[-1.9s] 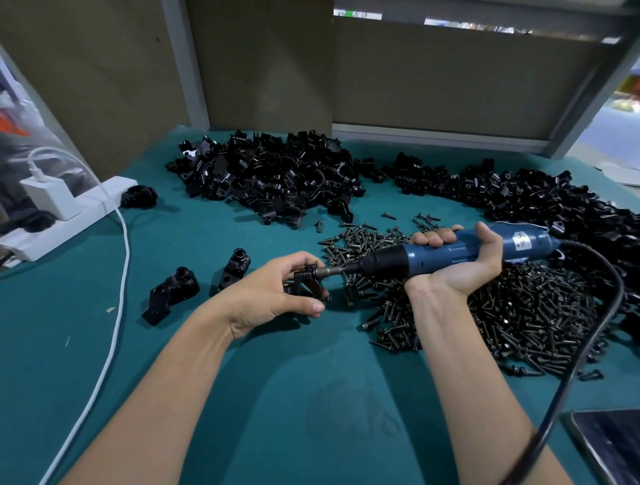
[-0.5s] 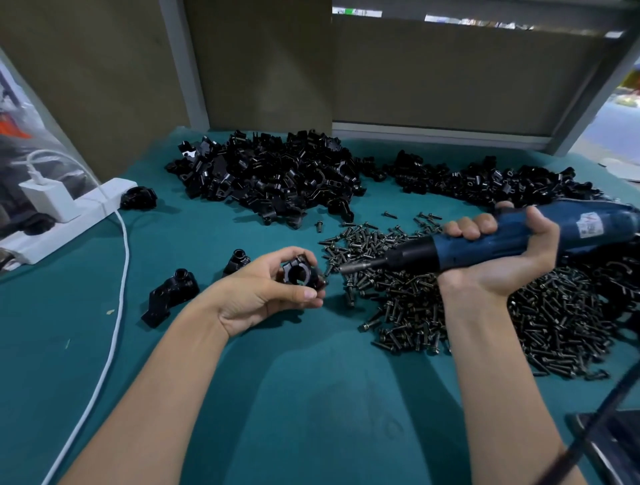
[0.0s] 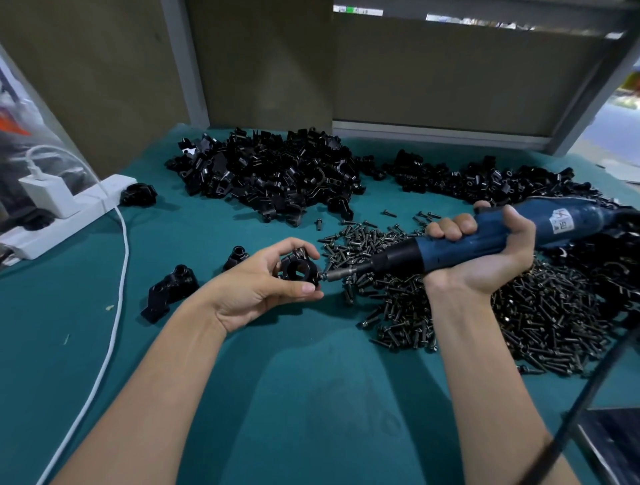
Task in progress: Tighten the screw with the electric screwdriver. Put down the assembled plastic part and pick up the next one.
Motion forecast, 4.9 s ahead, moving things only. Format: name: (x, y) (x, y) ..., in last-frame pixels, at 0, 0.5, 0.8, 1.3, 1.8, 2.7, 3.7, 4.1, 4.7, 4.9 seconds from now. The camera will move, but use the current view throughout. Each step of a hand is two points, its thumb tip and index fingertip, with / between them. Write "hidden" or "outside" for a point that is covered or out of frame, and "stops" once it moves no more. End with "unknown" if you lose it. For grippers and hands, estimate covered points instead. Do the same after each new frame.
blue electric screwdriver: (482, 239) (478, 239) (479, 241) (477, 242) (474, 243) (472, 244) (493, 239) (496, 245) (506, 260) (408, 316)
black plastic ring clamp assembly: (299, 269) (301, 272) (301, 272) (305, 274) (305, 274) (306, 274) (312, 280) (319, 298) (281, 261) (267, 259)
black plastic ring clamp assembly: (235, 260) (235, 260) (235, 260) (235, 260) (235, 260) (235, 260) (235, 260) (235, 260) (235, 260) (187, 276)
left hand: (314, 293)/(320, 257) (314, 298)/(323, 260) (318, 299)/(326, 261) (319, 302)/(325, 262) (319, 304)/(329, 259) (320, 307)/(329, 269) (328, 295)/(332, 293) (334, 298)/(340, 304) (290, 265)/(286, 233) (269, 251)/(251, 235)
right hand: (498, 210)/(476, 209) (494, 213)/(472, 213) (494, 214)/(472, 213) (494, 215)/(473, 215) (492, 217)/(472, 218) (488, 218)/(467, 221) (506, 221)/(479, 213) unknown

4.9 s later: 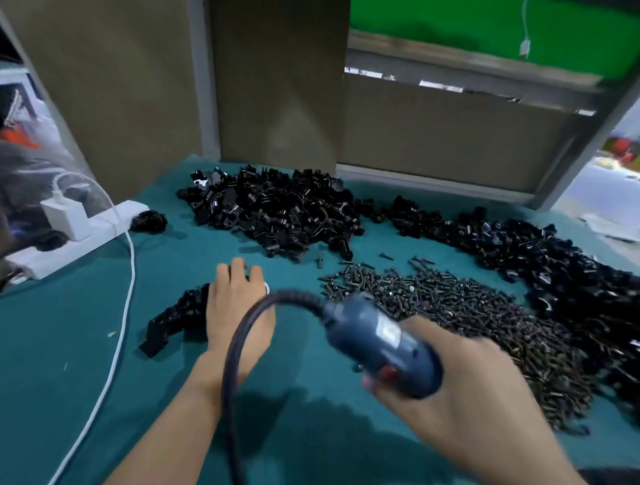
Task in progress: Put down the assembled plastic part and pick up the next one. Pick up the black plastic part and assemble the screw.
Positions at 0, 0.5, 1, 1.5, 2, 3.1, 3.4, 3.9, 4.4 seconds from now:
blue electric screwdriver: (405, 362) (401, 434) (407, 434) (410, 433) (403, 443) stops
black plastic ring clamp assembly: (270, 293) (236, 285) stops
black plastic clamp body: hidden hidden (306, 250) (282, 257) (303, 284) (329, 276) (329, 278) (317, 289) (313, 287)
black plastic clamp cap: hidden hidden hidden hidden hidden (405, 221) (332, 248) (328, 266) (319, 264)
left hand: (272, 285)/(256, 269) (307, 266)/(288, 245) (313, 252)/(303, 257) (272, 244)/(287, 249) (307, 271)/(316, 280) (331, 278)/(341, 267) (331, 275)/(330, 259) (328, 278)/(323, 266) (323, 272)/(317, 265)
right hand: (356, 398)/(379, 337) (352, 456)/(372, 372) (362, 447)/(392, 397) (360, 447)/(386, 402) (446, 317)/(444, 298) (407, 225)/(407, 221) (339, 254)/(344, 249) (337, 275)/(340, 272) (326, 274)/(328, 270)

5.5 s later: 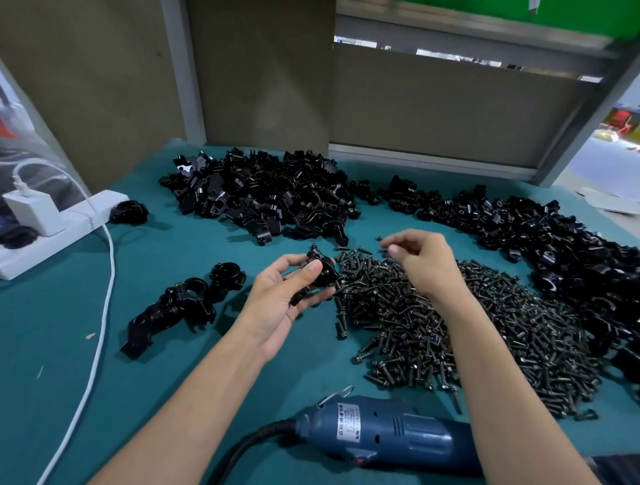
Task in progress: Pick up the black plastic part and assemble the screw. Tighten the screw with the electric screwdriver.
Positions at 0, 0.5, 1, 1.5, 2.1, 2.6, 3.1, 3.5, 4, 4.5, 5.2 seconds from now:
black plastic clamp body: (314, 277) (317, 280) (315, 280) (297, 269) (300, 270) (313, 279) (316, 277) (297, 271) (297, 273) (304, 276) (299, 274)
black plastic clamp cap: (320, 260) (323, 264) (321, 262) (304, 253) (307, 255) (319, 262) (322, 262) (303, 253) (304, 256) (313, 258) (307, 259)
dark metal screw: (384, 246) (332, 259) (329, 260) hidden hidden hidden hidden hidden hidden hidden hidden
dark metal screw: hidden hidden hidden hidden (346, 304) (349, 249) (326, 253) hidden hidden hidden hidden
dark metal screw: hidden hidden hidden hidden hidden hidden hidden (332, 296) (336, 282) (332, 261) (320, 255)
left hand: (318, 265)/(316, 258) (327, 273)/(319, 261) (326, 272)/(317, 260) (303, 255)/(299, 251) (307, 259)/(301, 254) (322, 269)/(313, 260) (324, 267)/(315, 256) (303, 255)/(295, 255) (299, 256)/(297, 257) (309, 257)/(311, 256) (300, 254)/(308, 251)
right hand: (391, 248)/(381, 248) (336, 259)/(337, 254) (335, 258)/(334, 253) (368, 271)/(355, 270) (337, 311)/(344, 303) (340, 251)/(356, 248) (336, 242)/(334, 253) (332, 300)/(333, 291) (335, 298)/(326, 280) (330, 266)/(338, 262) (402, 231)/(388, 230)

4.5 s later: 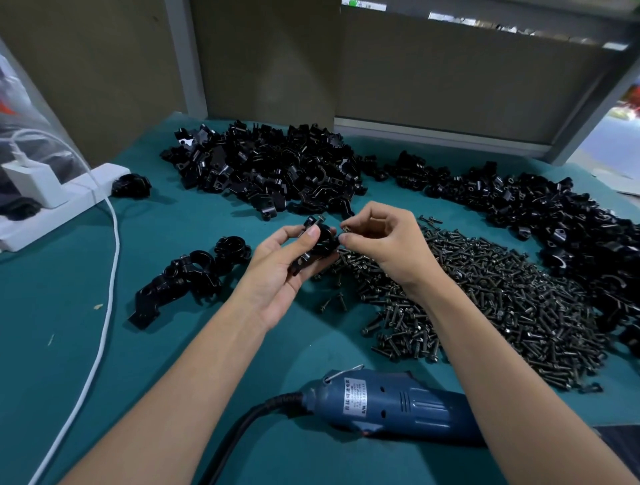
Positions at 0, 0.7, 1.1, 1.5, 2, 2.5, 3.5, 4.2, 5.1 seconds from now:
blue electric screwdriver: (412, 408) (412, 408) (417, 411) (438, 412) (581, 239) (498, 232) (465, 233) (464, 236) (470, 233)
black plastic clamp body: (311, 249) (305, 248) (301, 246) (297, 245) (309, 257) (314, 262) (316, 276) (314, 276) (317, 269)
black plastic clamp cap: (320, 231) (314, 233) (307, 236) (302, 237) (316, 249) (322, 255) (323, 270) (322, 270) (324, 263)
dark metal screw: (339, 234) (327, 228) hidden hidden hidden hidden hidden hidden hidden
left hand: (316, 230)/(317, 230) (306, 227)/(314, 225) (331, 252)/(312, 234) (325, 254)/(313, 229) (336, 271)/(328, 244) (331, 284)/(329, 257) (335, 300)/(336, 268) (335, 299)/(335, 270) (352, 286)/(339, 259)
right hand: (337, 240)/(345, 235) (413, 202)/(399, 200) (399, 439)/(409, 367) (428, 430)/(415, 349) (535, 216)/(611, 198) (491, 196)/(485, 208) (468, 202)/(466, 212) (466, 206)/(462, 217) (479, 203)/(470, 209)

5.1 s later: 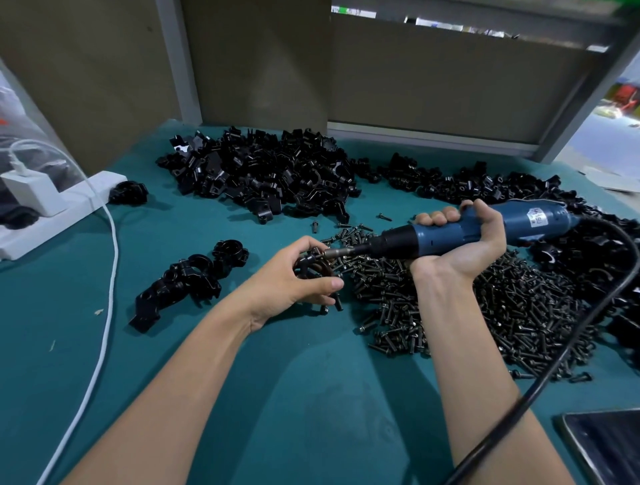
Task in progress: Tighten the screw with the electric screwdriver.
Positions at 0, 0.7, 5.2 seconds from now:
blue electric screwdriver: (460, 230) (477, 226) hidden
right hand: (467, 201)/(459, 207) (479, 196)/(472, 203) unknown

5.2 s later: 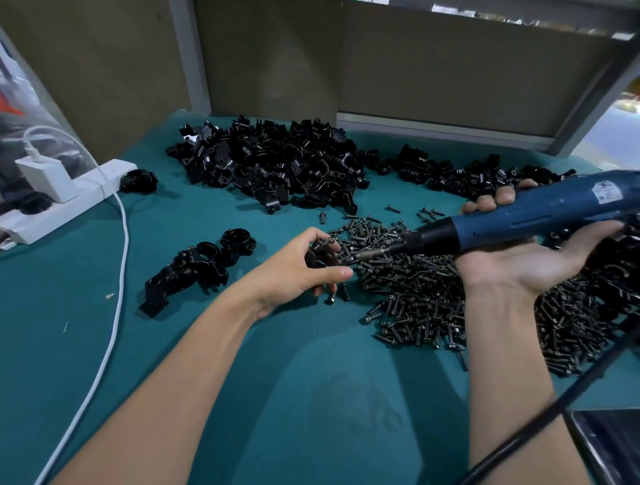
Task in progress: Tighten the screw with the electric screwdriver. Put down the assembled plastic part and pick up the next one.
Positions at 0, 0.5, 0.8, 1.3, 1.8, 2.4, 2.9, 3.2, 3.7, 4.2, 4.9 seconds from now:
blue electric screwdriver: hidden hidden hidden (419, 349) (384, 390) stops
black plastic clamp body: (319, 258) (318, 255) (317, 251) (294, 228) (313, 235) (319, 251) (320, 253) (330, 238) (334, 241) (330, 241) (324, 240)
black plastic clamp cap: (328, 251) (327, 249) (325, 244) (304, 219) (322, 226) (334, 230) (334, 232) (344, 216) (361, 197) (342, 214) (335, 218)
left hand: (354, 271)/(340, 251) (345, 263)/(338, 249) (340, 261)/(335, 246) (310, 222)/(313, 219) (328, 229)/(334, 224) (337, 235)/(340, 214) (335, 227)/(335, 211) (331, 227)/(332, 205) (337, 233)/(339, 219) (336, 228)/(340, 217) (329, 219)/(345, 213)

